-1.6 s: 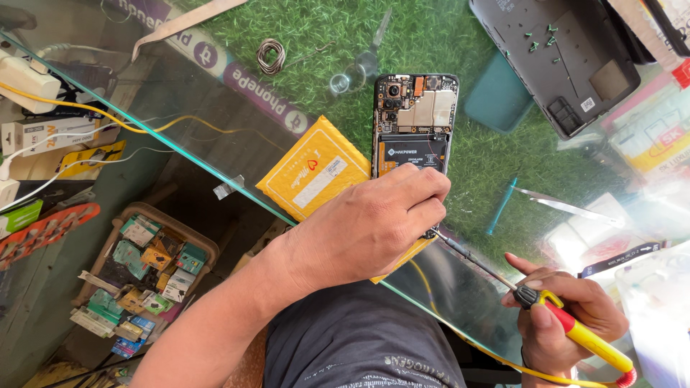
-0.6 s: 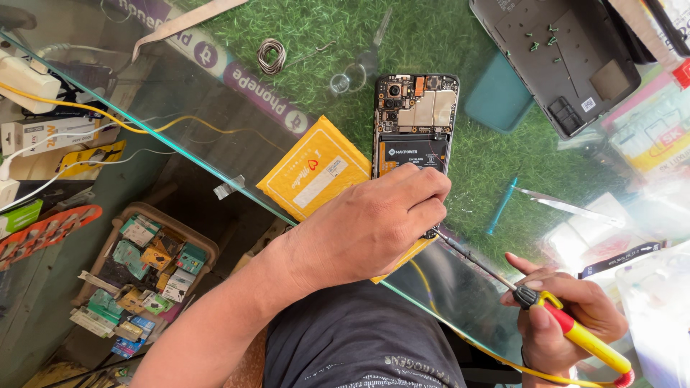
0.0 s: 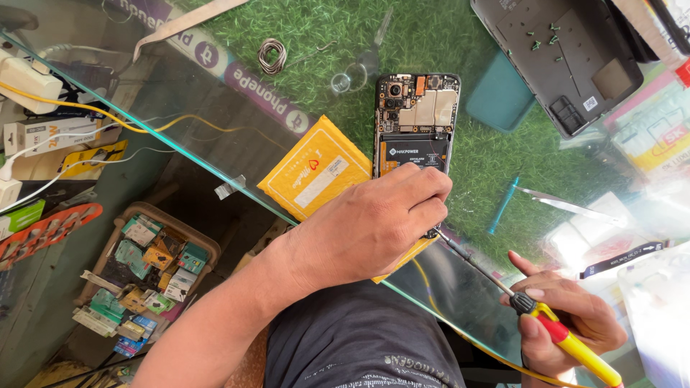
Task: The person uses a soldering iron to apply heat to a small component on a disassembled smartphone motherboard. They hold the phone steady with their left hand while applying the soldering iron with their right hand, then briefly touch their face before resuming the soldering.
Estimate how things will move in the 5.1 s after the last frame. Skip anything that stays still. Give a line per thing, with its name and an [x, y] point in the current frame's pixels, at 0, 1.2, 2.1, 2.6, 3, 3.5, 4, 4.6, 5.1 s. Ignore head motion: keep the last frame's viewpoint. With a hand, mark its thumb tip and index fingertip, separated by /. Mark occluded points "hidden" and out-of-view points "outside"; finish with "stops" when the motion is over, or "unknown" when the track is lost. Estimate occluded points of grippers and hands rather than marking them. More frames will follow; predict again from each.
yellow and red soldering iron: [547, 322] [560, 307] [556, 305] [554, 304] [565, 311] [563, 307] [563, 305] [579, 303] [599, 300]
left hand: [420, 230]/[436, 214] [431, 236]/[435, 220] [430, 234]/[434, 221] [427, 235]/[433, 222] [429, 237]/[436, 223] [432, 238]/[437, 225] [430, 236]/[436, 223] [431, 236]/[437, 222] [437, 237]/[445, 224]
right hand: [530, 310]/[541, 289] [539, 300]/[549, 278] [534, 295]/[545, 275] [533, 296]/[543, 274] [542, 300]/[551, 283] [541, 301]/[550, 277] [541, 300]/[550, 274] [567, 301]/[560, 280] [594, 295]/[588, 281]

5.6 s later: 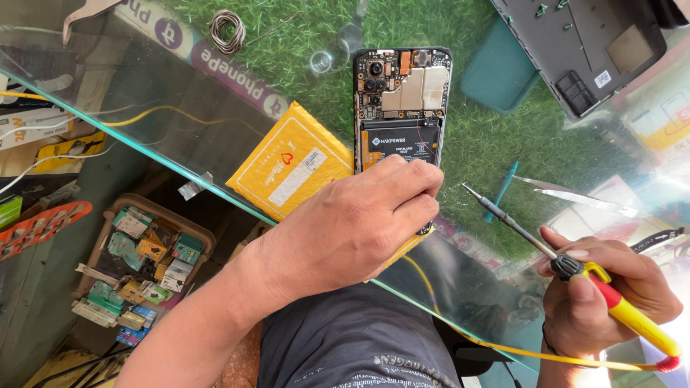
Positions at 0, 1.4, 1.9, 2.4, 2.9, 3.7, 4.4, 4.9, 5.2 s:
yellow and red soldering iron: [596, 287] [508, 123] [512, 120] [507, 128] [506, 126] [511, 129] stops
left hand: [417, 229]/[426, 215] [416, 266]/[423, 253] stops
right hand: [585, 276]/[579, 265] [451, 99]/[505, 79] [447, 95]/[503, 74] [443, 105]/[501, 79] [440, 104]/[498, 79] [450, 106]/[505, 78] stops

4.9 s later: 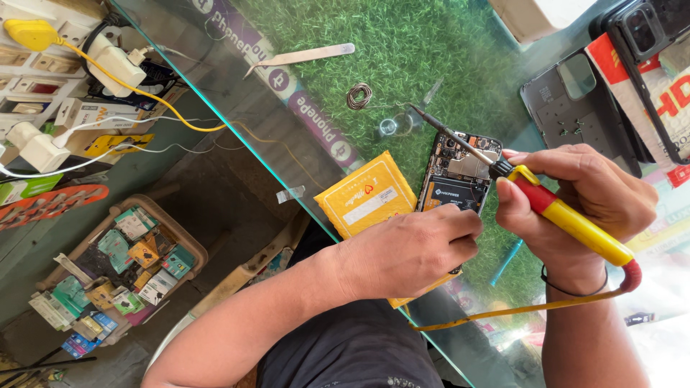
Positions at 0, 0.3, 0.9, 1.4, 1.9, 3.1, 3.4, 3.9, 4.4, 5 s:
yellow and red soldering iron: [528, 189] [528, 188] [527, 187] [527, 186] [524, 185] [610, 386] outside [566, 387] stops
left hand: [455, 266]/[461, 257] [455, 266]/[460, 258] [454, 266]/[459, 258] [452, 266]/[459, 258] [453, 267]/[460, 259] [462, 288]/[477, 280] [466, 292]/[478, 280] [462, 291]/[473, 280] [460, 289]/[462, 281] [459, 288]/[468, 280]
right hand: [498, 169]/[528, 164] [498, 170]/[529, 162] [496, 168]/[526, 163] [496, 167]/[527, 162] [493, 166]/[525, 161] outside/[584, 370] outside/[560, 368] [563, 384]/[551, 365] [561, 380]/[551, 367] [560, 379]/[551, 367]

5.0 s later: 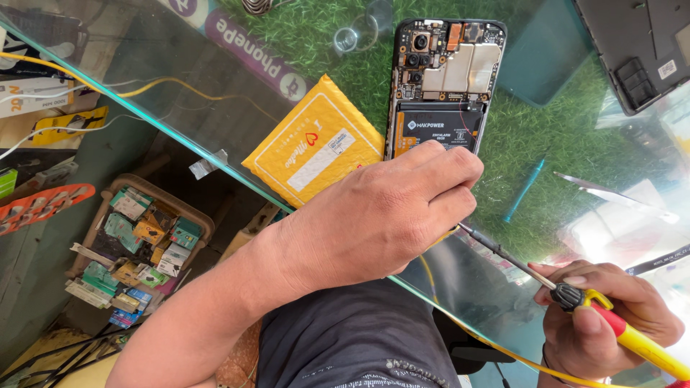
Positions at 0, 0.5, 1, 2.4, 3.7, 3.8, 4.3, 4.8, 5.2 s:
yellow and red soldering iron: [598, 314] [598, 313] [600, 315] [603, 318] [602, 318] [603, 318] [616, 324] stops
right hand: [590, 311]/[578, 293] [590, 308]/[579, 294] [592, 311]/[581, 295] [594, 314]/[582, 297] [593, 312]/[581, 296] [591, 313]/[583, 297] [615, 325]/[594, 300] stops

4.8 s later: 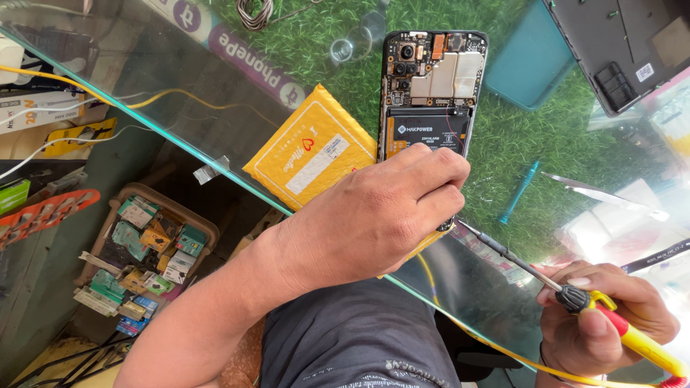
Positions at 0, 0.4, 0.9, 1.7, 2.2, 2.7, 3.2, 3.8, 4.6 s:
yellow and red soldering iron: [603, 316] [602, 315] [609, 315] [612, 318] [613, 317] [616, 317] [618, 318] [651, 336] hidden
left hand: [434, 220]/[453, 202] [433, 219]/[449, 204] [436, 228]/[449, 210] [429, 252]/[446, 200] [399, 245]/[417, 207] [398, 250]/[409, 210] [397, 261]/[408, 225] outside outside
right hand: [598, 315]/[580, 296] [598, 315]/[580, 295] [608, 314]/[586, 295] [613, 318]/[588, 296] [615, 318]/[589, 292] [616, 321]/[591, 292] [622, 323]/[595, 293] [664, 332]/[617, 310] unknown

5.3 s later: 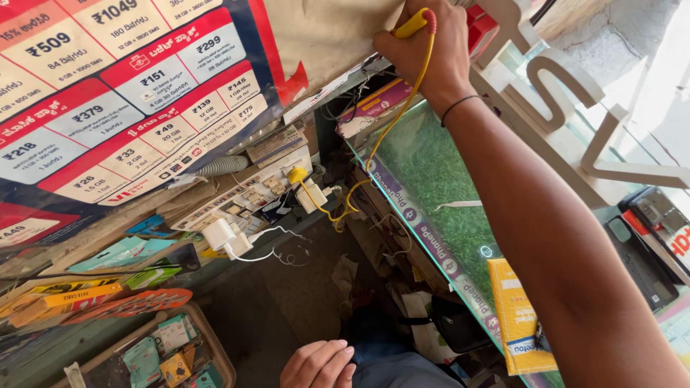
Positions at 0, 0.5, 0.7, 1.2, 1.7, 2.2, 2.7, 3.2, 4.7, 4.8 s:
yellow and red soldering iron: [397, 34] [380, 40] [375, 51] hidden hidden hidden hidden hidden hidden hidden
small piece of clear tape: [458, 308] [458, 308] [458, 308] [458, 308] [458, 308] [458, 308] [466, 309] hidden outside outside
left hand: [353, 360]/[350, 348] [352, 341]/[349, 332] [362, 342]/[359, 333] outside outside outside [487, 325]/[481, 324] outside outside/[608, 361] outside/[606, 360]
right hand: [383, 37]/[404, 35] [368, 43]/[385, 35] [366, 71]/[389, 55] outside outside outside outside outside outside outside

